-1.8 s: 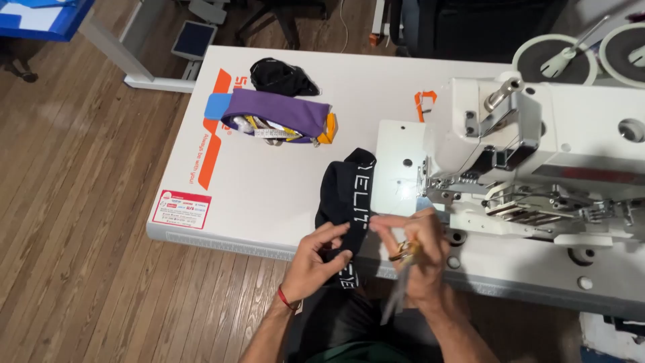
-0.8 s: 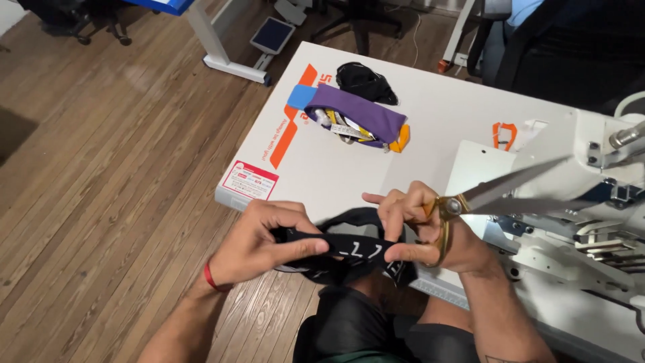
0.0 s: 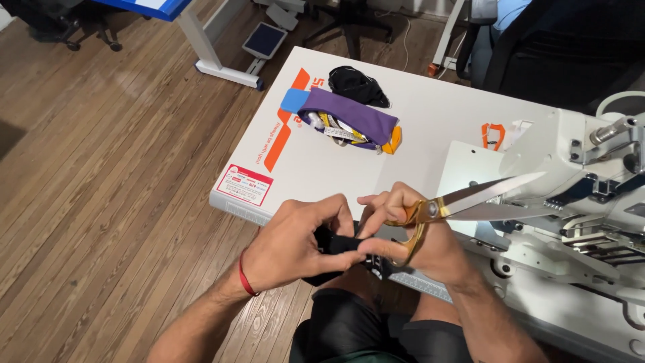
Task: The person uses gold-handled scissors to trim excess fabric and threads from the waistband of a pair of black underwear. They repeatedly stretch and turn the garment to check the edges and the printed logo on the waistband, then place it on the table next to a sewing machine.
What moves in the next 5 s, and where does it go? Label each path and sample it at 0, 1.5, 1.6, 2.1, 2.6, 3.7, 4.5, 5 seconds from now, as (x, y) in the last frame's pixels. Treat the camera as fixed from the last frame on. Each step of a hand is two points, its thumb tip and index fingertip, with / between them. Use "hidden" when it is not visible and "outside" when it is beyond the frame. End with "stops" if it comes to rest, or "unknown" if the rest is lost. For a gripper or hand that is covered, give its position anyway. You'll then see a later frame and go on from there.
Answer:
black underwear with lettered waistband: (346, 247) (337, 267) (333, 272) (340, 265) (344, 233) (387, 179) (380, 186) (389, 188)
gold-handled scissors: (443, 208) (517, 174) (480, 170) (433, 209) (452, 152) (434, 92) (486, 110) (374, 238)
left hand: (359, 256)/(349, 234) (344, 275)/(337, 273) (344, 269)/(338, 264) (356, 256)/(350, 252) (350, 166)/(346, 162) (380, 163)/(380, 123) (357, 147)/(355, 149) (363, 167)/(358, 164)
right hand: (357, 253)/(402, 225) (403, 168)/(454, 171) (413, 197)/(430, 191) (354, 255)/(377, 235) (371, 194)/(412, 174) (392, 151)/(409, 130) (428, 134)/(442, 141) (385, 267)/(370, 283)

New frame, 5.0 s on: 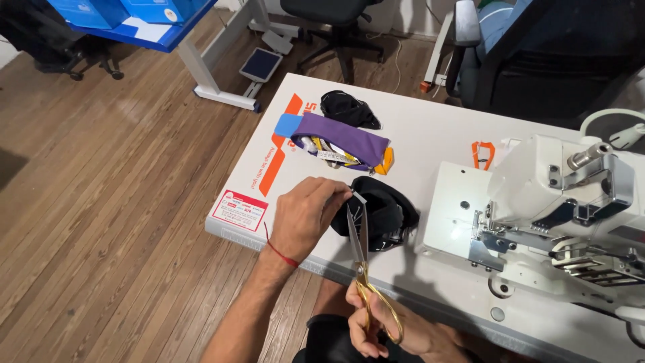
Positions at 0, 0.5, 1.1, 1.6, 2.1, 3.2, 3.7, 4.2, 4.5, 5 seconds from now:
black underwear with lettered waistband: (378, 214) (379, 215) (364, 217) (361, 229) (254, 320) (335, 344) (309, 304) (283, 244) (285, 220) (282, 176)
gold-handled scissors: (363, 267) (356, 249) (390, 220) (347, 158) (345, 188) (343, 305) stops
left hand: (350, 195)/(345, 192) (345, 206)/(342, 206) (303, 176)/(286, 187) (354, 273)/(359, 268) (269, 247)/(266, 237) (340, 345)/(340, 270) (135, 302)/(171, 304) (110, 238)/(87, 217) (70, 146)/(12, 138) (42, 137)/(6, 110)
right hand: (375, 296)/(363, 311) (344, 274)/(357, 280) (376, 259)/(365, 244) (355, 177)/(369, 173) (362, 187)/(369, 186) (370, 306)/(377, 295) (427, 238)/(441, 246) (452, 178)/(461, 131) (512, 115)/(513, 63) (488, 53)/(479, 57)

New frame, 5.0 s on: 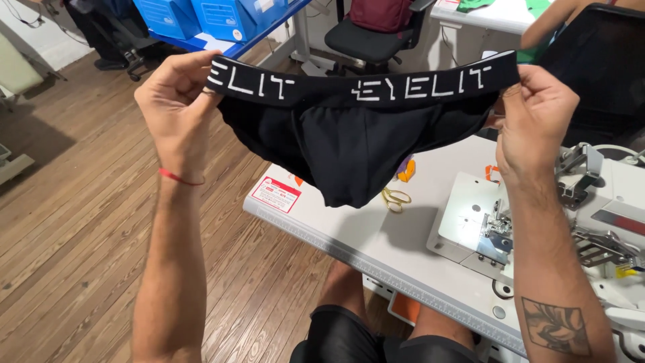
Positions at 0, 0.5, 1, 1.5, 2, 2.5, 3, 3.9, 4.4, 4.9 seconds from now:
black underwear with lettered waistband: (355, 126) (351, 137) (340, 132) (350, 128) (298, 199) (368, 238) (348, 194) (351, 193) (349, 200) (355, 202)
left hand: (229, 71)/(216, 53) (222, 98)/(201, 73) (213, 84)/(207, 69) (216, 88)/(207, 75) (314, 141)/(310, 119) (351, 170)/(361, 171) (349, 185)/(350, 179) (354, 170)/(350, 158) (345, 170)/(346, 170) (338, 165)/(339, 170)
right hand: (500, 64)/(495, 69) (481, 102)/(500, 77) (471, 103)/(473, 94) (491, 101)/(500, 73) (379, 171)/(366, 140) (373, 169)/(374, 178) (384, 164)/(386, 169) (366, 161)/(372, 167) (359, 160)/(365, 165) (376, 150)/(376, 155)

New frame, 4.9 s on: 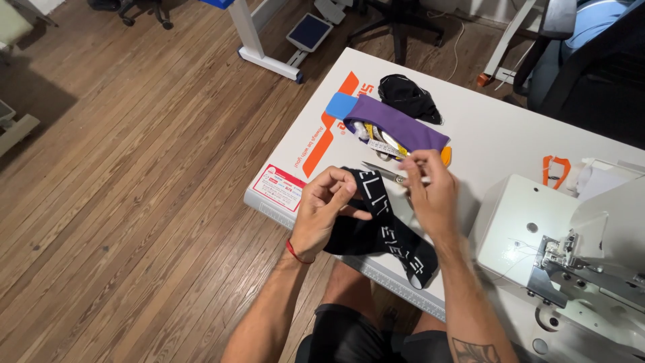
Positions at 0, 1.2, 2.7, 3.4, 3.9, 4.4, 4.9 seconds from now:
black underwear with lettered waistband: (375, 224) (368, 224) (363, 226) (388, 249) (383, 297) (395, 287) (395, 286)
gold-handled scissors: (397, 178) (411, 278) (390, 247) (527, 306) (508, 278) (511, 357) outside
left hand: (354, 183)/(355, 187) (375, 171)/(380, 171) (320, 143)/(315, 131) (419, 249)/(397, 240) (397, 285)/(394, 255) (393, 279)/(386, 289) (380, 296)/(375, 306)
right hand: (407, 158)/(405, 161) (454, 323)/(398, 321) (374, 268)/(376, 265) (450, 294)/(486, 290) (407, 293)/(435, 272) (409, 296)/(483, 337) (402, 313)/(458, 346)

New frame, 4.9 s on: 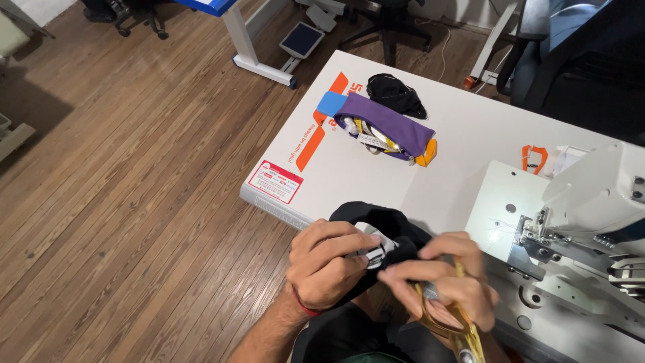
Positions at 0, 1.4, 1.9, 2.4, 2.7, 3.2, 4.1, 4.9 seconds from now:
black underwear with lettered waistband: (378, 242) (386, 287) (394, 277) (381, 258) (376, 255) (382, 257) (371, 283) (357, 285)
gold-handled scissors: (459, 333) (487, 268) (531, 211) (496, 229) (484, 261) (463, 244) (431, 264) (460, 239)
left hand: (365, 251)/(361, 263) (396, 248)/(368, 241) (395, 250)/(362, 239) (376, 225)/(357, 235) (393, 244)/(382, 233) (366, 256)/(366, 253) (375, 280)/(378, 276) (368, 270)/(367, 271)
right hand: (385, 268)/(435, 290) (393, 259)/(430, 254) (425, 200)/(474, 209) (400, 235)/(443, 231) (395, 237)/(437, 240) (396, 273)/(430, 254) (437, 321)/(465, 267) (445, 290)/(493, 267)

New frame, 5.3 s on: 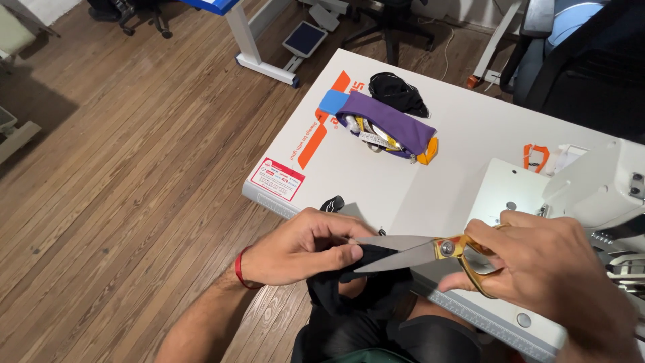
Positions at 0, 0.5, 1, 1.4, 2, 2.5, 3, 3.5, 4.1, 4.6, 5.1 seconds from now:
black underwear with lettered waistband: (358, 280) (366, 284) (372, 278) (367, 275) (382, 273) (395, 248) (392, 253) (393, 255) (390, 250) (401, 257) (398, 273)
gold-handled scissors: (441, 249) (441, 246) (499, 232) (464, 237) (507, 212) (424, 254) (425, 245) (423, 246) (429, 237) (492, 237) (497, 227)
left hand: (360, 252)/(380, 255) (364, 251)/(386, 258) (370, 256)/(378, 254) (382, 260)/(360, 243) (383, 248)/(378, 224) (383, 233)/(362, 208) (382, 237)/(363, 221) (383, 236)/(364, 223) (381, 228)/(344, 227) (393, 251)/(361, 231) (390, 244)/(382, 218)
right hand: (445, 294)/(480, 250) (453, 286)/(494, 248) (463, 290)/(486, 249) (394, 282)/(421, 236) (422, 216)/(458, 211) (400, 289)/(444, 262) (404, 282)/(453, 249) (406, 288)/(444, 238) (410, 271)/(442, 274) (423, 261)/(445, 239) (404, 253)/(441, 237)

